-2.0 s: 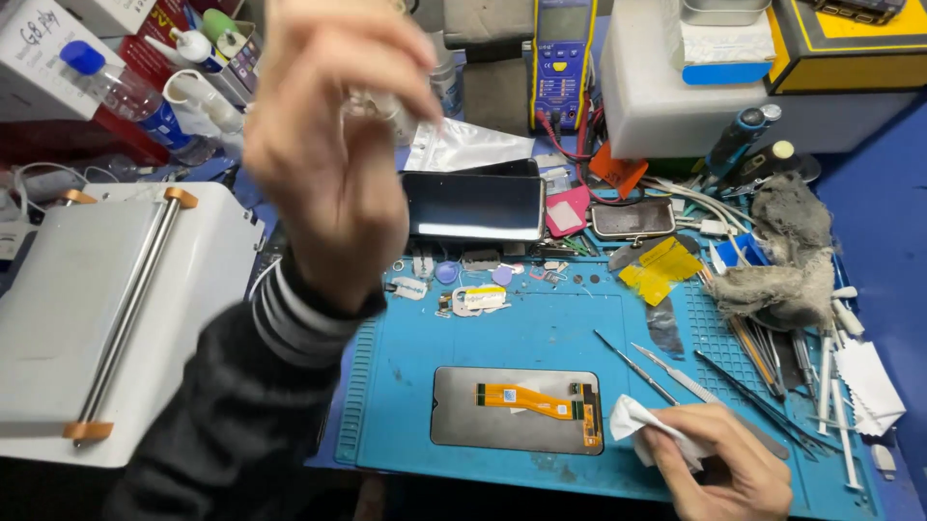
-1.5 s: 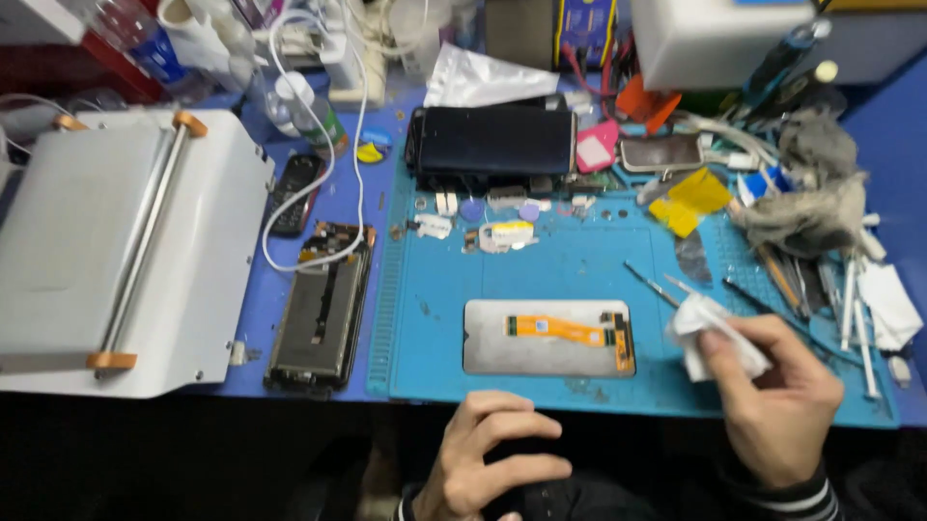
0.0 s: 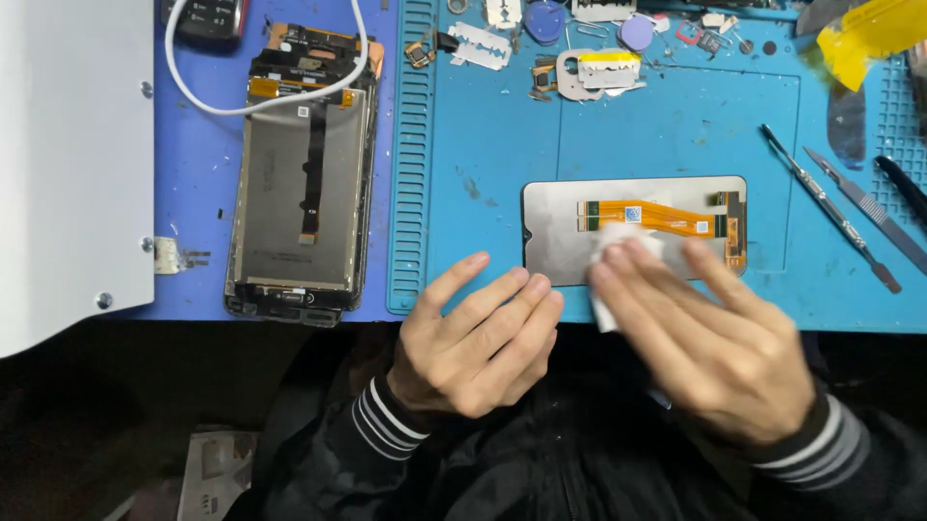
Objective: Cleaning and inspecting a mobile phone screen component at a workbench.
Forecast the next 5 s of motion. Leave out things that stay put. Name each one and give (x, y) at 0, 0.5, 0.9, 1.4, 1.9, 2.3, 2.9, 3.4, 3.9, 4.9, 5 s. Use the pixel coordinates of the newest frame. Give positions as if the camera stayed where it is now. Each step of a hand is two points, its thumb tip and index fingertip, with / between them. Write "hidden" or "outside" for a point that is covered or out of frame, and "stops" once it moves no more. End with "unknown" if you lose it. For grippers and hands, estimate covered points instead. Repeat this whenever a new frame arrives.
white cleaning wipe: (620, 268) (631, 280) (571, 248) (570, 218) (542, 225) (529, 254) (550, 261) (543, 256) (587, 288) (910, 261) (914, 262)
left hand: (548, 316)/(554, 297) (539, 318)/(539, 307) (530, 312)/(530, 309) (535, 318)/(532, 315) (533, 322)/(533, 317) (536, 318)/(534, 316) (546, 323)/(543, 321) (541, 322)/(542, 317) (545, 323)/(544, 316) (716, 306)/(753, 188) (717, 295)/(731, 207)
right hand: (629, 324)/(602, 268) (647, 328)/(616, 272) (596, 312)/(558, 255) (583, 284)/(545, 224) (579, 279)/(528, 217) (576, 298)/(522, 242) (594, 298)/(543, 248) (577, 306)/(532, 249) (622, 346)/(578, 287) outside outside

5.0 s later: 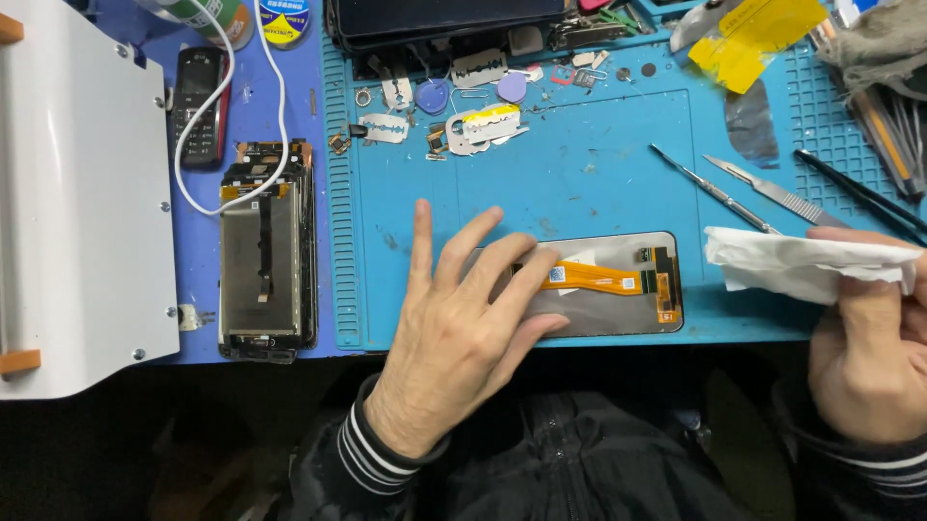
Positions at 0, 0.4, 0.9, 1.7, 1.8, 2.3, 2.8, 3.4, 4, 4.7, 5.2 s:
white cleaning wipe: (808, 265) (792, 272) (703, 409) (533, 270) (534, 254) (519, 278) (513, 280) (506, 309) (522, 301) (572, 331) (594, 320)
left hand: (567, 324)/(553, 247) (589, 309)/(552, 269) (582, 268)/(576, 268) (496, 275)/(506, 210) (471, 303)/(455, 232) (517, 367)/(438, 254) (507, 363)/(434, 250) (504, 365)/(438, 251) (506, 365)/(444, 254) (508, 368)/(449, 256) (514, 376)/(460, 253)
right hand: (860, 263)/(839, 241) (846, 270)/(837, 248) (746, 389)/(709, 372) (542, 326)/(519, 264) (552, 299)/(529, 244) (552, 322)/(516, 279) (542, 344)/(488, 293) (546, 364)/(490, 319) (549, 359)/(499, 306) (611, 401)/(552, 347) (624, 365)/(577, 322)

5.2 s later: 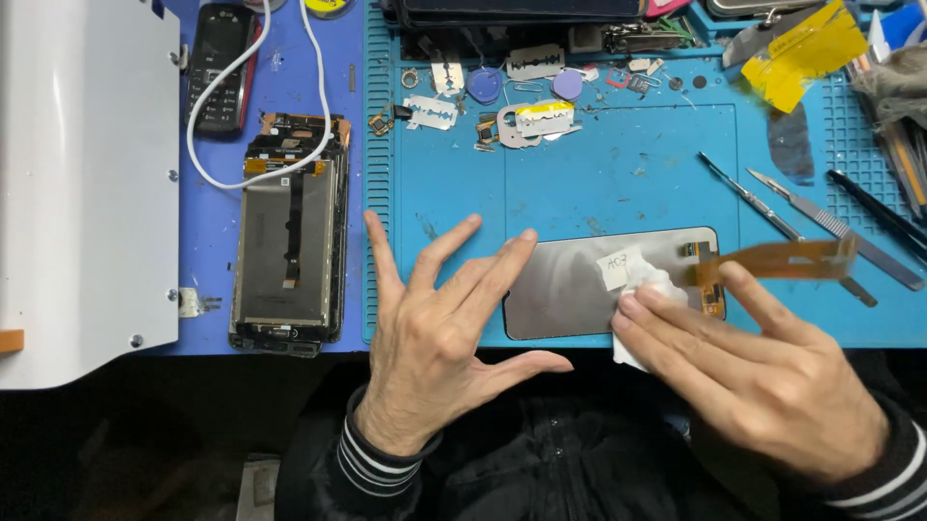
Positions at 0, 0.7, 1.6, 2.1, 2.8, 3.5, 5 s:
white cleaning wipe: (645, 308) (668, 280) (672, 264) (679, 265) (687, 243) (653, 229) (550, 278)
left hand: (573, 359)/(530, 232) (559, 342)/(532, 249) (559, 339)/(535, 247) (560, 333)/(535, 246) (565, 334)/(540, 248) (556, 331)/(533, 251) (562, 353)/(516, 226)
right hand: (670, 354)/(629, 310) (676, 336)/(658, 277) (687, 305)/(653, 251) (688, 307)/(668, 254) (698, 293)/(686, 242) (669, 282)/(644, 226) (578, 329)/(533, 277)

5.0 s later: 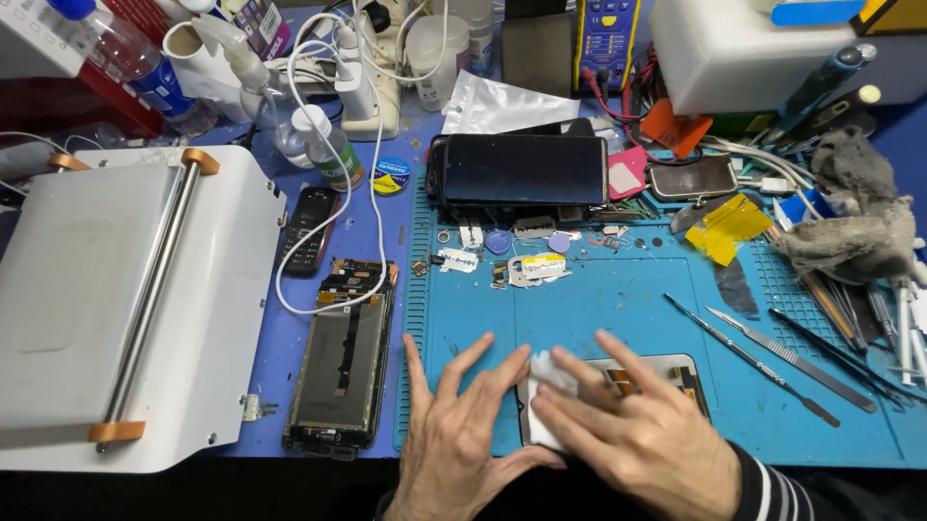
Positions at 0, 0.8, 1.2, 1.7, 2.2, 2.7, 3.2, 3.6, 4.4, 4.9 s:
white cleaning wipe: (552, 394) (541, 389) (537, 434) (722, 491) (602, 373) (510, 404) (648, 490) (820, 379) (720, 336) (676, 353)
left hand: (566, 458)/(524, 350) (576, 478)/(503, 350) (557, 459)/(509, 348) (588, 491)/(535, 358) (574, 456)/(501, 345) (549, 435)/(492, 351) (631, 493)/(625, 446) (727, 445)/(688, 359) (717, 411)/(697, 357) (723, 397)/(697, 368)
right hand: (578, 439)/(539, 392) (566, 443)/(526, 394) (569, 479)/(525, 429) (739, 517)/(709, 472) (622, 410)/(589, 371) (515, 451)/(497, 430) (668, 506)/(652, 473) (818, 400)/(836, 369) (742, 364)/(717, 331) (705, 389)/(675, 350)

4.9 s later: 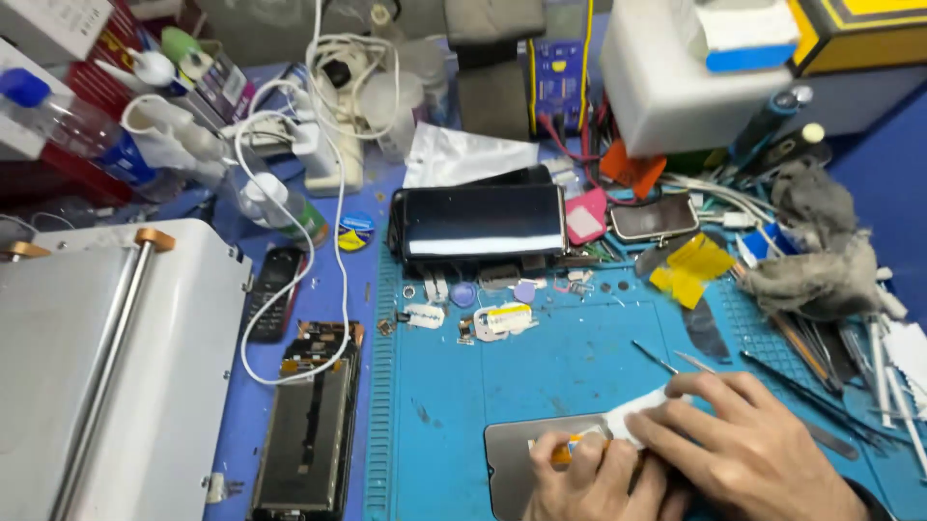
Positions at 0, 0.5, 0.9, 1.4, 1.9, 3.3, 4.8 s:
white cleaning wipe: (640, 418) (639, 416) (625, 422) (639, 405) (804, 436) (684, 449) (685, 459)
left hand: (686, 470)/(659, 437) (678, 474)/(660, 438) (675, 485)/(657, 447) (681, 493)/(662, 436) (665, 485)/(639, 429) outside/(647, 439) outside/(648, 441)
right hand: (672, 457)/(638, 415) (670, 451)/(642, 407) (656, 457)/(630, 416) (675, 454)/(640, 403) (809, 468)/(812, 450) (726, 516)/(666, 447) outside/(674, 455)

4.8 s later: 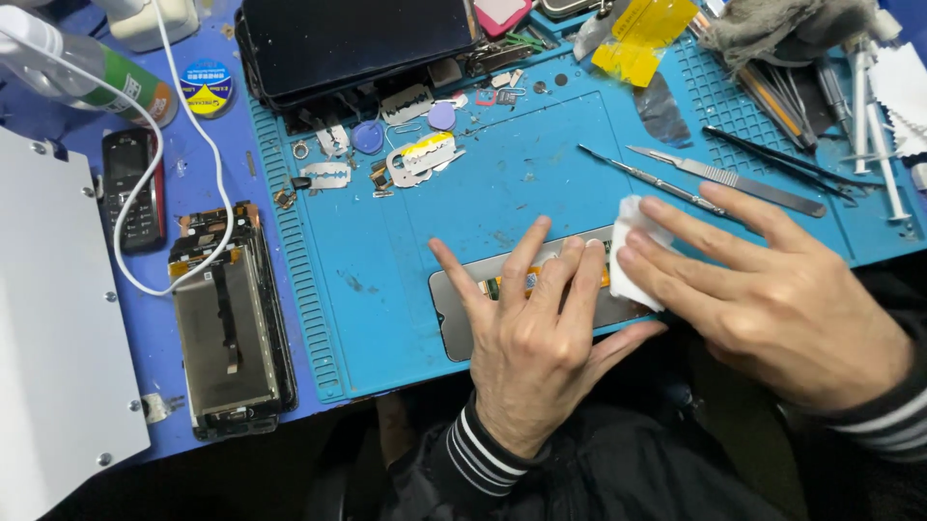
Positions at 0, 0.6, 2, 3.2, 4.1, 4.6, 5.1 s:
phone screen panel with orange flex cable: (542, 292) (537, 291) (530, 296) (501, 316) (483, 307) (486, 314) (478, 335)
white cleaning wipe: (639, 253) (645, 293) (694, 213) (701, 205) (656, 284) (658, 326) (620, 275)
left hand: (661, 329)/(597, 244) (660, 338)/(600, 234) (629, 325)/(547, 219) (618, 304)/(542, 182) (614, 279)/(534, 187) (628, 299)/(549, 195) (636, 326)/(568, 208)
right hand: (695, 316)/(626, 252) (675, 333)/(637, 293) (735, 246)/(743, 217) (707, 238)/(726, 187) (643, 288)/(644, 257) (649, 295)/(645, 289) (617, 242)/(620, 243)

